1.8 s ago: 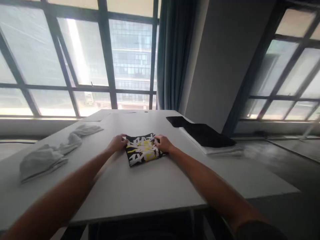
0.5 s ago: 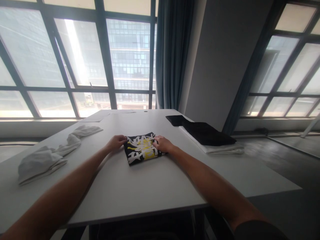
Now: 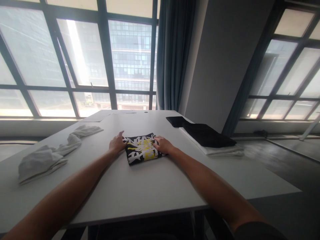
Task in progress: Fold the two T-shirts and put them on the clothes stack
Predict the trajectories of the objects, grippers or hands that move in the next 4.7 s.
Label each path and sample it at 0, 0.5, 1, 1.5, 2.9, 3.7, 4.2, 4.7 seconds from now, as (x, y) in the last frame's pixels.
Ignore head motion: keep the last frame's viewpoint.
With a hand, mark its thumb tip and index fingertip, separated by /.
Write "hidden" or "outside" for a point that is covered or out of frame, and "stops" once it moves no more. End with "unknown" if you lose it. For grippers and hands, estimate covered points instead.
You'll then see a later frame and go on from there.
black T-shirt with white and yellow print: (143, 149) (143, 148) (145, 149) (143, 149) (146, 149) (154, 138) (169, 113) (175, 117)
left hand: (128, 141)/(126, 133) (128, 139)/(129, 140) (141, 144)/(144, 142) (135, 144)/(129, 139) (147, 153)/(147, 145) (135, 138)/(134, 134) (135, 135)/(135, 134) (135, 136)/(135, 134)
right hand: (154, 144)/(153, 138) (153, 143)/(152, 137) (149, 142)/(149, 136) (147, 146)/(146, 142) (154, 140)/(157, 139) (160, 129)/(159, 124) (170, 105)/(171, 102) (168, 126)/(168, 122)

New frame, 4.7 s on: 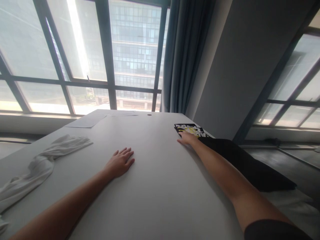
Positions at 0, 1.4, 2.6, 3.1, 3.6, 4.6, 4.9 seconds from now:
white T-shirt: (38, 169) hidden (152, 169) (141, 149) (134, 149) (134, 148) (136, 153)
right hand: (178, 139)/(179, 133) (172, 160)/(169, 153) (174, 156)/(174, 156) (186, 154)/(185, 154) (181, 158)/(176, 149) (197, 158)/(193, 156) (198, 161)/(198, 164)

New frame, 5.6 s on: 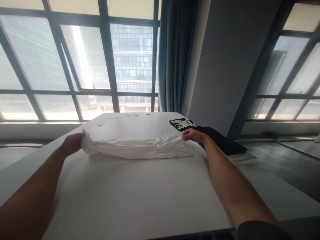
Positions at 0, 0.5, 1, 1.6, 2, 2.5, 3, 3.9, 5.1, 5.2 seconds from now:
white T-shirt: (138, 147) (136, 151) (136, 152) (138, 148) (139, 149) (138, 142) (140, 137) (139, 137) (141, 143) (141, 144)
right hand: (182, 139)/(183, 138) (174, 143)/(174, 139) (168, 136)/(169, 135) (166, 115)/(168, 115) (159, 136)/(160, 132) (160, 133)/(163, 130) (163, 128)/(164, 129) (177, 134)/(178, 133) (184, 153)/(185, 149) (182, 151)/(182, 147)

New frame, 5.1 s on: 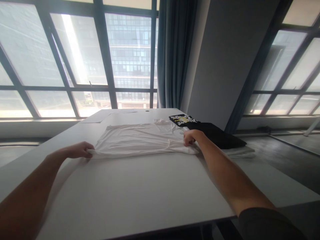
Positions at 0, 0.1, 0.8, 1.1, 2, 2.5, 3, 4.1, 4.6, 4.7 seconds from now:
right hand: (185, 148)/(186, 144) (183, 146)/(183, 142) (179, 129)/(181, 126) (172, 133)/(175, 125) (187, 138)/(186, 136) (187, 140)/(187, 138) (178, 138)/(178, 135) (174, 135)/(174, 131) (178, 134)/(175, 128) (176, 133)/(174, 128)

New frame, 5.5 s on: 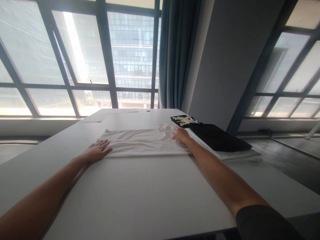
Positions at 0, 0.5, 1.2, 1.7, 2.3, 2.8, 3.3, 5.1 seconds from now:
white T-shirt: (142, 143) (143, 143) (140, 145) (144, 143) (145, 145) (147, 148) (146, 147) (144, 138)
left hand: (111, 148)/(110, 141) (112, 149)/(110, 141) (114, 147)/(113, 143) (114, 148)/(113, 143) (114, 140)/(115, 136) (120, 135)/(122, 135) (121, 128)/(118, 126) unknown
right hand: (172, 133)/(173, 128) (167, 137)/(168, 134) unknown

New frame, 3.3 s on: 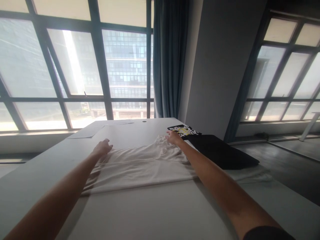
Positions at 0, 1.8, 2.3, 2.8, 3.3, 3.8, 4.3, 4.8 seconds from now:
white T-shirt: (142, 167) (139, 156) (139, 159) (140, 161) (139, 162) (139, 163) (139, 164) (137, 165)
right hand: (165, 137)/(166, 133) (187, 151)/(188, 153) (193, 160)/(191, 155) (194, 157)/(193, 154) (187, 160)/(190, 156) (198, 171)/(196, 165) (185, 168)/(187, 162) (181, 160)/(186, 160)

